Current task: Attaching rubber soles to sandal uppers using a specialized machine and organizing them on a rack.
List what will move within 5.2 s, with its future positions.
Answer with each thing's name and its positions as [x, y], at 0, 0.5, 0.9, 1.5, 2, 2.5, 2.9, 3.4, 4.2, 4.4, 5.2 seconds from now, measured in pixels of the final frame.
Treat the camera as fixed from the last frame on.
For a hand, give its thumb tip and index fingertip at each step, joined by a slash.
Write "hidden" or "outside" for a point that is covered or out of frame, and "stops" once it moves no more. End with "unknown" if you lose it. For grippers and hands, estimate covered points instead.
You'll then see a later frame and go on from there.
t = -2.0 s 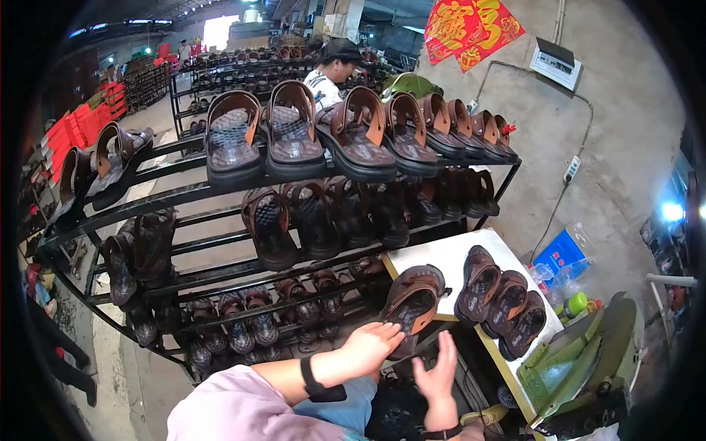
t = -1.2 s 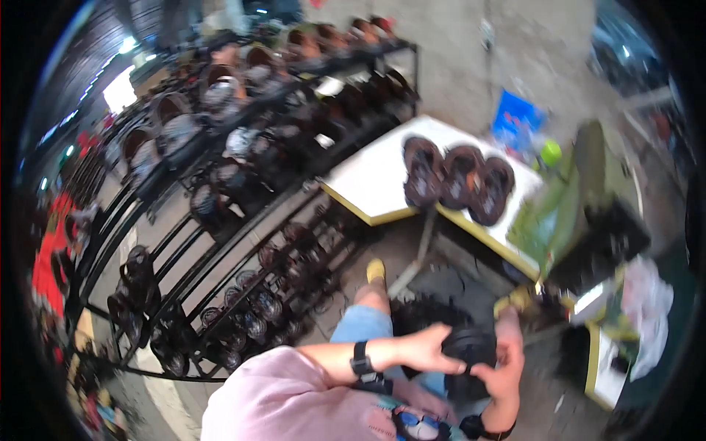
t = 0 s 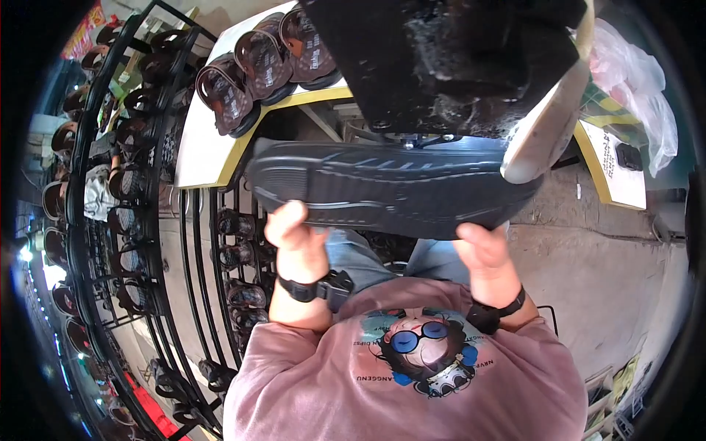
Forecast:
brown sandal with black sole: [392, 187] [370, 191] [419, 204] [423, 197] [375, 189] [408, 194] [443, 193] [167, 170] [189, 137] stops
brown sandal with black sole: [227, 95] [227, 95] [227, 95] [227, 95] [227, 95] [227, 95] [227, 95] [227, 95] [356, 249] [437, 211] [376, 189]
left hand: [283, 206]/[292, 146] [354, 205]/[345, 156] [407, 220]/[395, 173] [363, 224]/[355, 175] [212, 169]/[234, 149] [401, 196]/[381, 167] [388, 195]/[390, 169] [211, 190]/[182, 182] [358, 305]/[344, 193] [443, 232]/[440, 187] [261, 219]/[284, 162]
right hand: [460, 237]/[463, 182] [366, 224]/[369, 180] [418, 185]/[442, 157] [409, 288]/[403, 249] [397, 214]/[397, 185] [394, 231]/[445, 172] [468, 211]/[478, 158] [414, 216]/[416, 178] [373, 293]/[383, 221] [447, 237]/[481, 177] [458, 232]/[457, 183]

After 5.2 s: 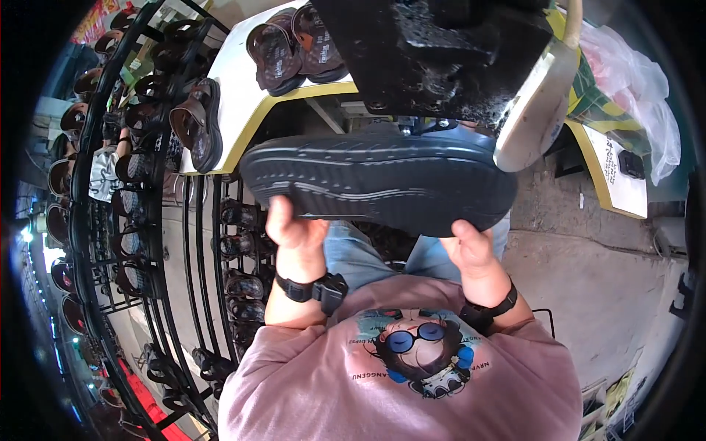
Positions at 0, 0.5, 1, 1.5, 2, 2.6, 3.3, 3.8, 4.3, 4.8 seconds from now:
brown sandal with black sole: [377, 182] [386, 178] [430, 190] [423, 176] [394, 177] [398, 179] [377, 181] [413, 182] [392, 193] [220, 84]
left hand: [263, 203]/[289, 150] [360, 200]/[342, 151] [421, 226]/[417, 168] [370, 204]/[373, 154] [271, 175]/[299, 139] [394, 194]/[348, 148] [377, 182]/[330, 144] [399, 195]/[384, 166] [371, 174]/[355, 141] [245, 122]/[243, 93]
right hand: [456, 228]/[457, 179] [399, 200]/[421, 150] [440, 170]/[455, 138] [399, 295]/[395, 276] [416, 214]/[416, 181] [389, 212]/[390, 179] [362, 211]/[366, 174] [403, 219]/[445, 160] [412, 194]/[435, 154] [423, 186]/[422, 168]

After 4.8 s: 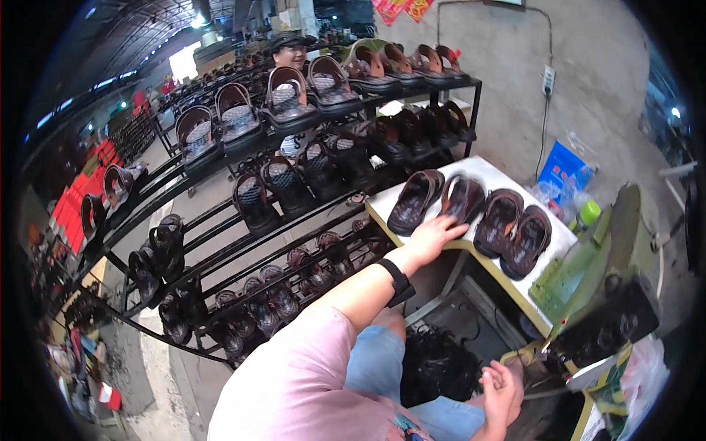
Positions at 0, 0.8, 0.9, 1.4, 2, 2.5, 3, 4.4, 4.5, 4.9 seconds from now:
brown sandal with black sole: [498, 223] [486, 234] [483, 233] [505, 374] [542, 402] [515, 373] [506, 344] [508, 369] [502, 362] [513, 360]
left hand: [447, 238]/[467, 224] [473, 267]/[482, 253] [474, 269]/[482, 253] [483, 393]/[522, 362] [521, 404]/[531, 389] [464, 340]/[483, 325] [490, 331]/[513, 292] [453, 326]/[470, 318] [440, 294]/[462, 294] [504, 372]/[509, 347]
right hand: [485, 375]/[493, 365] [458, 358]/[462, 347] [459, 355]/[464, 344] [488, 392]/[513, 364] outside/[512, 425] [511, 425]/[531, 400] [480, 363]/[494, 343] [501, 392]/[516, 377] [495, 381]/[511, 365] [475, 360]/[495, 343]

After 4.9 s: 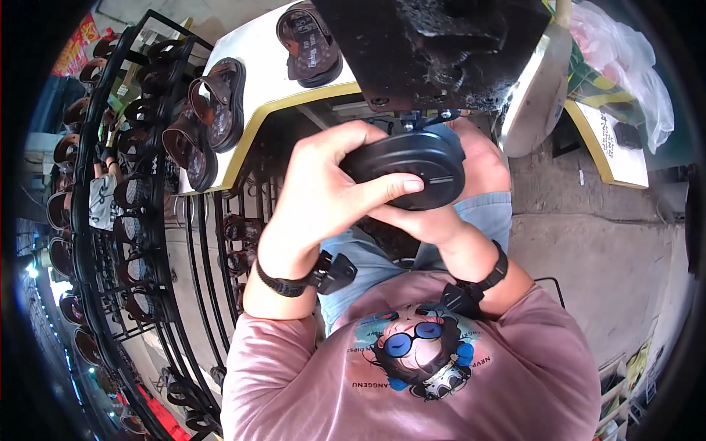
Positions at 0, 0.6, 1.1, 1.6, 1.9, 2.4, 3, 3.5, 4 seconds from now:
brown sandal with black sole: [403, 171] [443, 174] [217, 113] [257, 67] stops
brown sandal with black sole: [310, 44] [310, 44] [310, 44] [305, 52] [373, 195] [476, 190] [392, 179] [385, 182] [433, 188]
left hand: [407, 195]/[382, 160] [406, 188]/[400, 161] [254, 141]/[207, 128] [318, 101]/[316, 87] [405, 278]/[415, 233] [462, 205]/[458, 165] [285, 216]/[304, 163] [359, 207]/[340, 157] [434, 237]/[423, 172]
right hand: [368, 210]/[366, 170] [462, 193]/[466, 128] [423, 196]/[430, 159] [397, 211]/[391, 188] [398, 198]/[417, 156] [473, 348]/[472, 319] [477, 222]/[465, 176] [405, 209]/[404, 163] [444, 159]/[458, 122]

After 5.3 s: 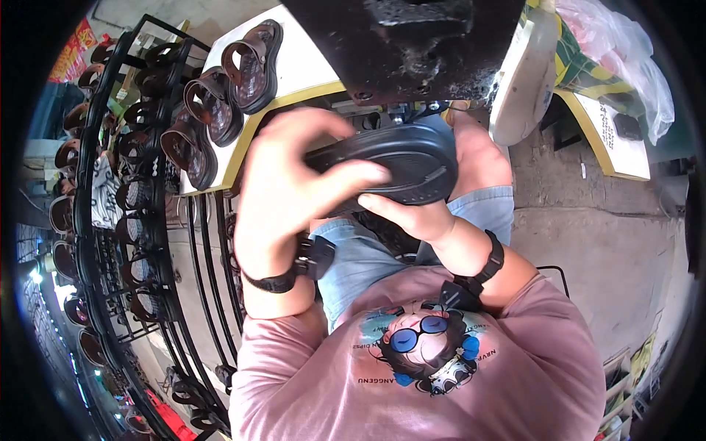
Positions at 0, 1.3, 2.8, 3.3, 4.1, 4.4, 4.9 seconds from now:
brown sandal with black sole: [190, 151] [190, 151] [224, 320] [217, 304] [206, 278] stops
brown sandal with black sole: [214, 106] [214, 106] [233, 293] [220, 277] [201, 250] stops
brown sandal with black sole: [253, 66] [253, 66] [237, 237] [222, 231] [199, 220] stops
brown sandal with black sole: [381, 168] [286, 53] [207, 226] hidden hidden [180, 198] [180, 198]
brown sandal with black sole: hidden hidden hidden hidden hidden [283, 281] [198, 142]
brown sandal with black sole: hidden hidden hidden hidden hidden [301, 281] [233, 119]
brown sandal with black sole: hidden hidden hidden hidden [278, 236] [304, 224] [273, 70]
brown sandal with black sole: hidden hidden hidden hidden hidden [301, 190] [302, 38]
left hand: [367, 170]/[338, 136] [326, 92]/[322, 80] [221, 297]/[219, 300] [228, 258]/[213, 264] [276, 277]/[276, 277] [292, 290]/[289, 283] [228, 123]/[224, 127]
right hand: [367, 200]/[360, 162] [349, 131]/[343, 112] [229, 228]/[225, 209] [232, 216]/[221, 207] [270, 220]/[272, 217] [318, 203]/[326, 197] [296, 67]/[309, 45]

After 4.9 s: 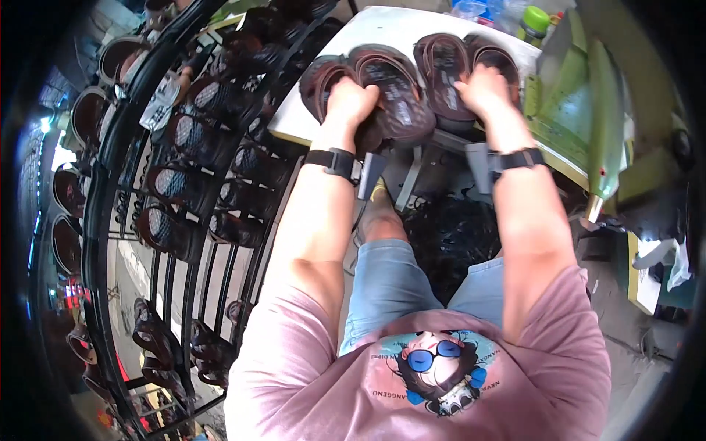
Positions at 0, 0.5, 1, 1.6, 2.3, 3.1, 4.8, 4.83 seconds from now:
brown sandal with black sole: [328, 88] [436, 233] [590, 272] [535, 239] [539, 245] [558, 254] [548, 247] [519, 236]
brown sandal with black sole: [493, 71] [520, 83] stops
left hand: [375, 92]/[361, 91] [467, 277]/[487, 253] [576, 277]/[580, 251] [459, 216]/[474, 185] [522, 256]/[520, 209] [528, 257]/[517, 214] [538, 260]/[513, 203] [515, 254]/[486, 210]
right hand: [462, 87]/[479, 74] [463, 271]/[487, 234] [539, 352]/[561, 339] [564, 293]/[574, 250] [544, 257]/[551, 234] [491, 332]/[502, 308] [543, 270]/[565, 228] [540, 267]/[562, 228]

